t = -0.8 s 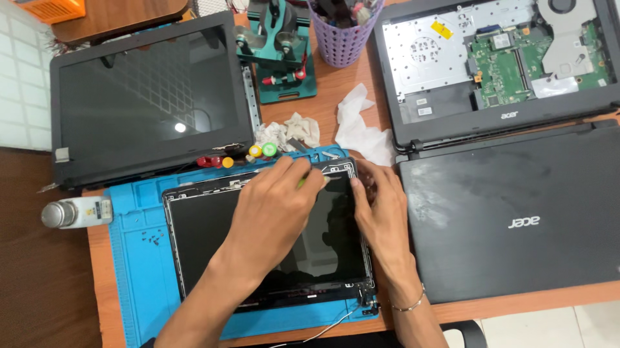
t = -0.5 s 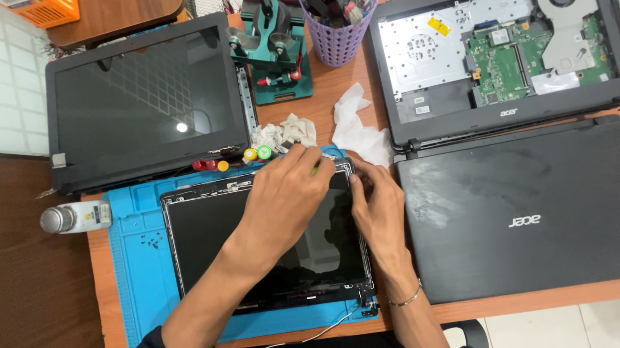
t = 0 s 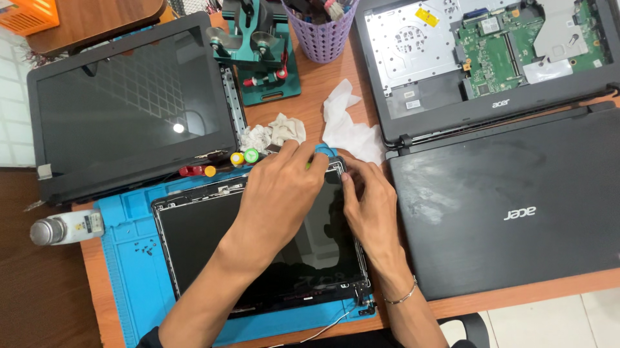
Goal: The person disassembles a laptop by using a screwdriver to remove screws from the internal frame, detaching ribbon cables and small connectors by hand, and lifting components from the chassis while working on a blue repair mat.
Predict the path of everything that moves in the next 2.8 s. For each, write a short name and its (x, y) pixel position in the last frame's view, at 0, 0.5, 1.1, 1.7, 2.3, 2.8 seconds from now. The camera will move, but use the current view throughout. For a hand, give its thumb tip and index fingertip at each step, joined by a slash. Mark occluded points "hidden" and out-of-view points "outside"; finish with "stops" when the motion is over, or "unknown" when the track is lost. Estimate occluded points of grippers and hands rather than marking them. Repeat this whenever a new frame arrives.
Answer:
left hand: (304, 180)/(313, 167) (320, 179)/(328, 162) (321, 177)/(323, 162) (327, 171)/(323, 163) (332, 175)/(333, 165) (329, 172)/(326, 162)

